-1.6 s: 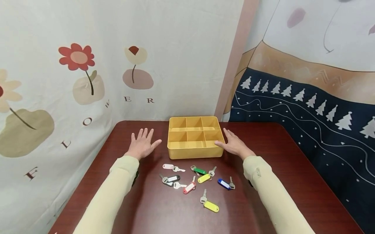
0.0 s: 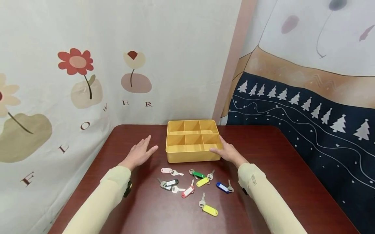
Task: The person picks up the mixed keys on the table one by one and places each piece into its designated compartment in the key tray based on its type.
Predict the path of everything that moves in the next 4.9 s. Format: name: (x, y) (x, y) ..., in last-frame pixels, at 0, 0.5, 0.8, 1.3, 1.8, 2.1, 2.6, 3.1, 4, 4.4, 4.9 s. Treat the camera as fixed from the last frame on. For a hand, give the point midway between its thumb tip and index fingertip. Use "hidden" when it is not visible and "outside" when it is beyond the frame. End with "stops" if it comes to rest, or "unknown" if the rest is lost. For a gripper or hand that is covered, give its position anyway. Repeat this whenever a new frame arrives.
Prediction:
key with pink tag: (172, 172) (172, 172) (172, 172) (172, 172) (172, 172) (172, 172) (172, 172) (173, 172) (168, 166) (167, 158) (168, 144)
left hand: (148, 141) (148, 147) (149, 153) (157, 166) (162, 170) (164, 173) (166, 173) (165, 173) (165, 166) (164, 157) (163, 141)

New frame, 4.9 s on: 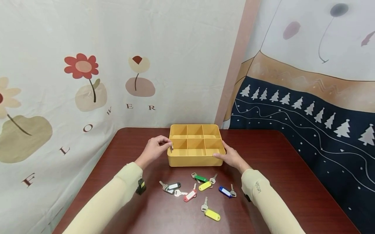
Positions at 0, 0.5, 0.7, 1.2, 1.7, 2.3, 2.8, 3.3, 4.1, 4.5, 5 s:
key with pink tag: (171, 147) (175, 135) (175, 131) (175, 126) (179, 126) hidden hidden hidden hidden hidden hidden
left hand: (166, 144) (171, 132) (171, 128) (172, 122) (175, 123) (172, 121) (167, 121) (163, 122) (160, 131) (155, 138) (156, 156)

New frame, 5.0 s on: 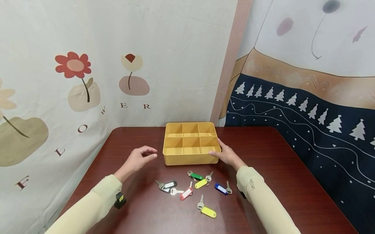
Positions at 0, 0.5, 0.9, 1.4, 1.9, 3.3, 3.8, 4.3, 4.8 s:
key with black tag: (168, 185) (168, 185) (168, 185) (168, 185) (167, 185) (165, 155) (169, 145) (171, 141) (173, 143)
left hand: (151, 155) (154, 173) (155, 182) (158, 186) (159, 189) (159, 153) (163, 142) (166, 137) (168, 138)

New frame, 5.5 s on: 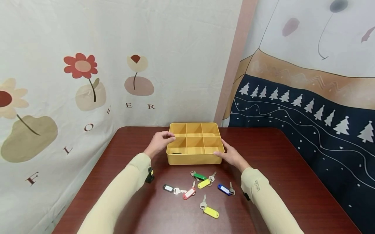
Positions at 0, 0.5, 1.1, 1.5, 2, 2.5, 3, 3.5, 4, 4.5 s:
key with black tag: (174, 190) (174, 190) (174, 190) (174, 190) (174, 190) (174, 190) (174, 190) (175, 191) (175, 189) (173, 177)
left hand: (169, 138) (166, 140) (164, 146) (163, 153) (165, 171) (167, 185) (169, 190) (169, 191) (168, 189) (168, 177)

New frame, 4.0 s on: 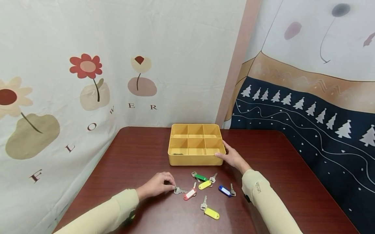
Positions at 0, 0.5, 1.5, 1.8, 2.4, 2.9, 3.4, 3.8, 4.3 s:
key with black tag: (176, 189) (174, 178) (174, 150) (176, 144) (177, 140) (174, 151) stops
left hand: (169, 189) (170, 177) (170, 147) (171, 141) (173, 137) (173, 137) (175, 138) (176, 141) (179, 148)

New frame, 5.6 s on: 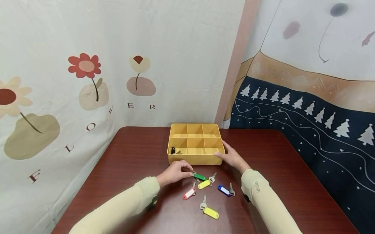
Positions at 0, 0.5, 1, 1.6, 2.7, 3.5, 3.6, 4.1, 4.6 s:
key with green tag: (199, 176) (199, 176) (199, 177) (198, 178) (196, 173) (195, 157) (195, 153) (196, 135) (197, 125)
left hand: (187, 174) (189, 175) (190, 177) (189, 179) (188, 174) (186, 158) (186, 154) (188, 134) (190, 125)

